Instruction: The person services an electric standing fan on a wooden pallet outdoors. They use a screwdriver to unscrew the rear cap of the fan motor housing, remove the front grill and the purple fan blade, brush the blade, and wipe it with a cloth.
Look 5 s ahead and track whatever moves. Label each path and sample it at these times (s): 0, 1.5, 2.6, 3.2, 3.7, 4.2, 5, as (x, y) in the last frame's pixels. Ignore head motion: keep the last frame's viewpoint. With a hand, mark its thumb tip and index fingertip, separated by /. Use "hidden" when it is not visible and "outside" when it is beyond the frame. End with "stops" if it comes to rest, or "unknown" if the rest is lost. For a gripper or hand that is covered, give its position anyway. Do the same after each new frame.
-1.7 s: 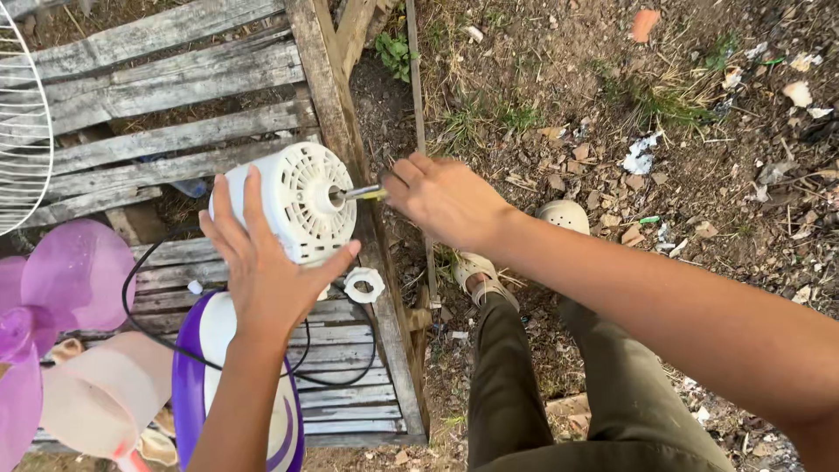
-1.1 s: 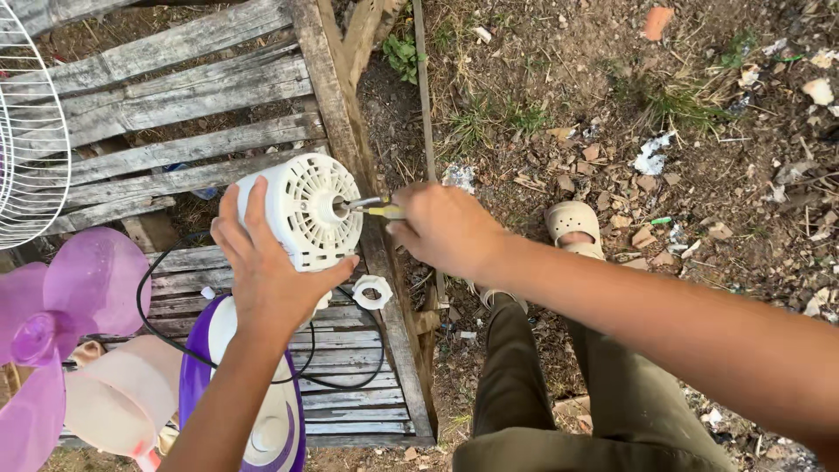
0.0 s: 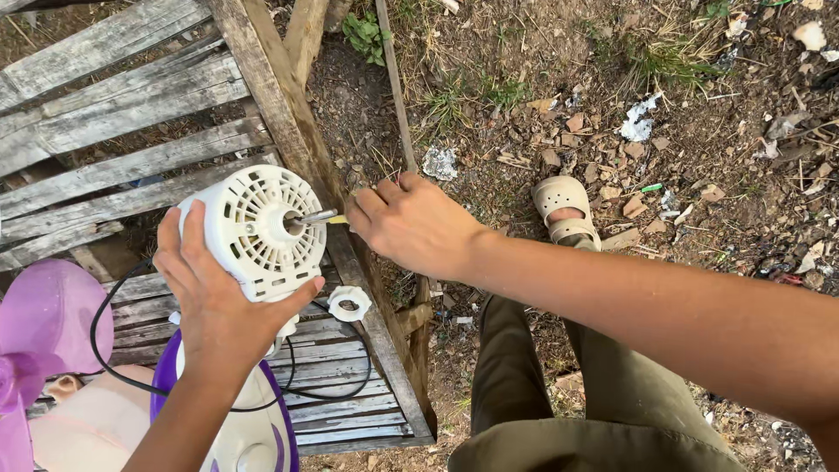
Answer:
white and purple fan body: (229, 328) (233, 316) (242, 335) (247, 339) (242, 339) stops
yellow and red screwdriver: (346, 219) (361, 223) (374, 238) (370, 233) (362, 237) (375, 240) (363, 248)
left hand: (319, 285)/(191, 206) (309, 277)/(183, 193) (321, 294)/(189, 216) (322, 297)/(196, 222) (333, 302)/(196, 225) (329, 302)/(197, 228) (326, 303)/(188, 229)
right hand: (377, 226)/(364, 203) (346, 206)/(357, 232) (352, 259)/(369, 223) (348, 217)/(355, 243) (409, 250)/(384, 220) (353, 215)/(365, 243) (361, 243)/(365, 269)

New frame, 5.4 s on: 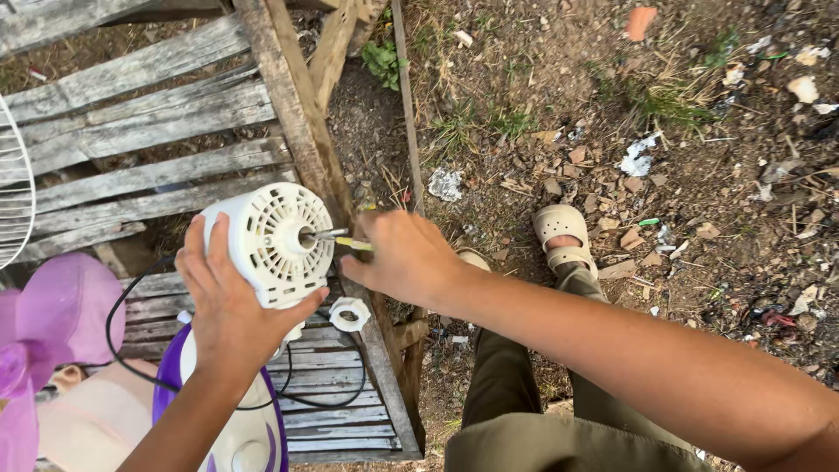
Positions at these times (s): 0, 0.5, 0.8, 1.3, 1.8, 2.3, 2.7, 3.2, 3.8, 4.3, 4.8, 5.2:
white and purple fan body: (243, 328) (237, 325) (238, 330) (247, 358) (242, 383) (242, 383) (242, 383) (238, 387) (269, 357) (258, 354) (225, 355) (176, 320)
yellow and red screwdriver: (363, 246) (355, 241) (365, 245) (411, 268) (387, 384) (368, 382) (189, 428) (293, 284) (365, 216) (343, 226) (164, 187) (95, 183)
left hand: (323, 294)/(216, 216) (321, 292)/(208, 216) (313, 299)/(207, 222) (326, 339)/(194, 263) (312, 469)/(326, 465) outside outside outside outside/(173, 470) outside outside (131, 389)/(38, 375)
right hand: (351, 264)/(368, 245) (348, 240)/(346, 252) (360, 227)/(348, 260) (401, 280)/(424, 270) (375, 402)/(378, 394) (349, 401)/(358, 400) outside/(178, 448) (269, 339)/(319, 317) (338, 253)/(371, 255) (329, 259)/(369, 254) (135, 230)/(184, 191) (71, 215)/(88, 164)

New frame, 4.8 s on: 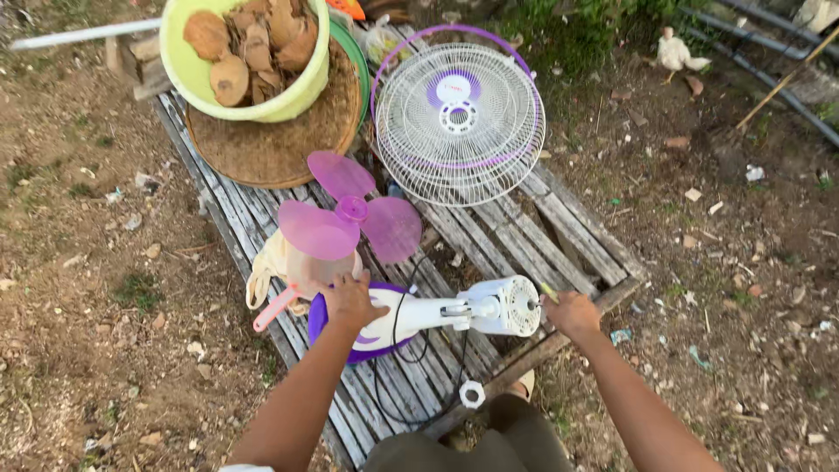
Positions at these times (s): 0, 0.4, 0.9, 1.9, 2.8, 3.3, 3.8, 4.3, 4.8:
white and purple fan body: (413, 315) (421, 278) (407, 288) (421, 314) (413, 319) (403, 321) stops
yellow and red screwdriver: (552, 296) (533, 263) (574, 259) (388, 247) (409, 265) stops
white wire rear fan grille: (459, 122) (459, 122) (459, 122) (459, 122) (459, 122) (459, 122) (459, 122) (473, 105) (524, 94)
left hand: (387, 313)/(363, 275) (463, 313)/(435, 259) (477, 280)/(456, 259) (478, 281)/(450, 260) (474, 279)/(451, 257) (477, 273)/(456, 257) (478, 272)/(457, 255) (476, 270)/(453, 255) (473, 272)/(446, 255)
right hand: (541, 298)/(557, 306) (528, 266)/(544, 263) (576, 255)/(569, 259) (396, 244)/(385, 244) (527, 156)/(529, 152) (547, 152)/(544, 156) (545, 143)/(538, 152) (577, 129)/(560, 148) (652, 110)/(624, 126)

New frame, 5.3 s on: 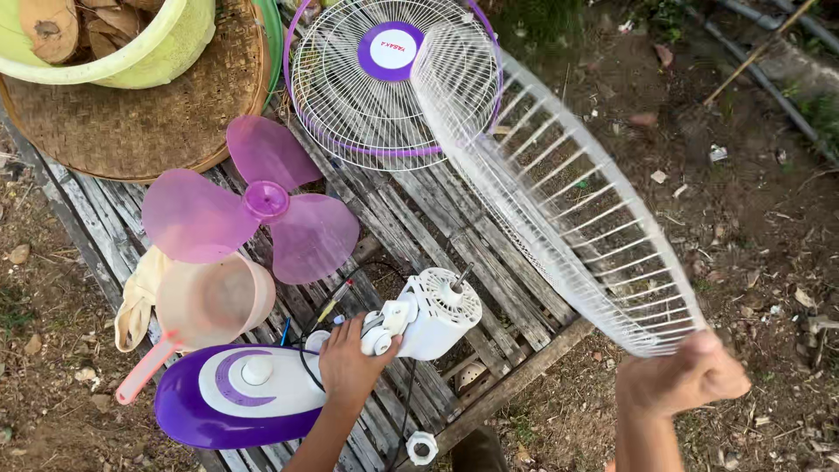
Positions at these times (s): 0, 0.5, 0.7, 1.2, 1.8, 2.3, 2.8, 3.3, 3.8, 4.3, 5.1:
white and purple fan body: (315, 367) (316, 381) (314, 378) (309, 376) (309, 378) (303, 379) (301, 380) (305, 380) (291, 469) (267, 466) (266, 447)
white wire rear fan grille: (544, 210) (472, 307) (488, 324) (503, 345) (730, 366) (507, 333) (477, 338) (477, 339) (434, 377) (409, 380) (405, 376)
left hand: (397, 339)/(365, 316) (397, 369)/(378, 340) (402, 368)/(376, 341) (405, 371)/(379, 342) (407, 361)/(380, 336) (409, 368)/(377, 340) (407, 367)/(374, 332) (419, 372)/(409, 335) (380, 431)/(365, 401) (351, 432)/(341, 399) (404, 440)/(404, 335)
right hand: (711, 343)/(673, 341) (493, 466)/(532, 468) outside outside outside outside (494, 394)/(534, 366) (477, 392)/(515, 346) outside/(461, 380) (396, 425)/(436, 357) (398, 423)/(432, 352)

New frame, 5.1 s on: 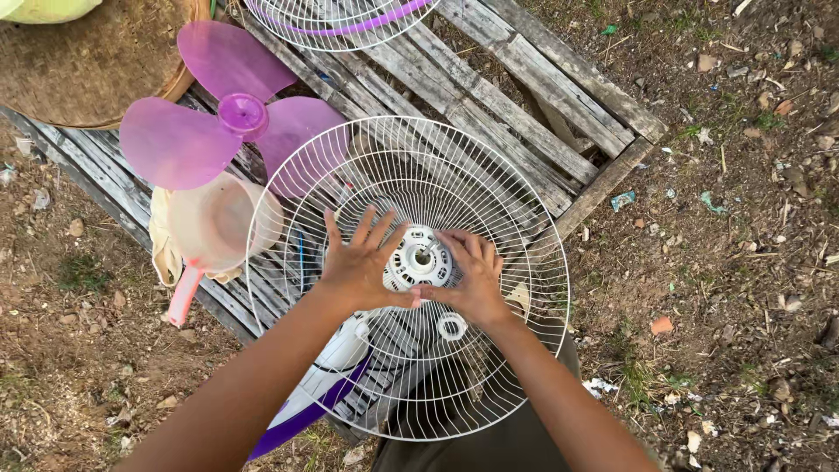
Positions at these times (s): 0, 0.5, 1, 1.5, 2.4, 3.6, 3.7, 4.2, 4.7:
white wire rear fan grille: (417, 262) (415, 265) (416, 266) (416, 277) (406, 294) (398, 287) (394, 290) (413, 288) (410, 290)
left hand: (419, 312)/(405, 222) (408, 317)/(406, 228) (400, 319)/(410, 230) (297, 276)/(245, 208) (272, 304)/(208, 251) (372, 355)/(379, 299) (393, 355)/(395, 303) (422, 334)/(406, 276) (419, 336)/(389, 255)
right hand: (413, 300)/(436, 234) (405, 298)/(445, 239) (421, 314)/(448, 245) (424, 328)/(449, 254) (420, 295)/(412, 264) (466, 331)/(476, 301) (461, 337)/(471, 307) (582, 370)/(593, 351) (430, 367)/(435, 356)

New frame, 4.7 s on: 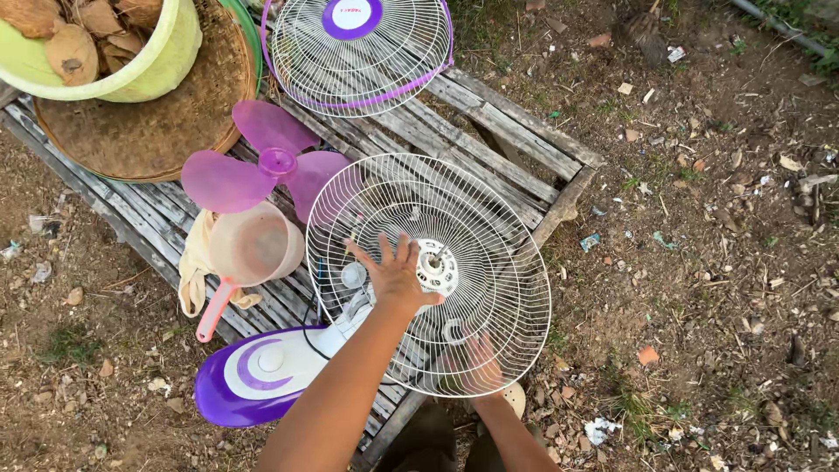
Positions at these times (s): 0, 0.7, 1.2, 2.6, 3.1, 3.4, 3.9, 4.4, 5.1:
white wire rear fan grille: (431, 269) (424, 272) (423, 272) (415, 273) stops
white plastic lock nut: (455, 332) (554, 330) (480, 244) (423, 265) stops
left hand: (441, 305)/(412, 243) (429, 312)/(404, 244) (430, 315)/(413, 249) (421, 316)/(412, 245) stops
right hand: (447, 356)/(452, 341) (548, 337)/(555, 329) (484, 241)/(476, 244) (415, 283)/(417, 252) (415, 282)/(413, 251) (414, 281)/(414, 250) (410, 276)/(420, 250) (409, 282)/(424, 253) (410, 282)/(413, 251)

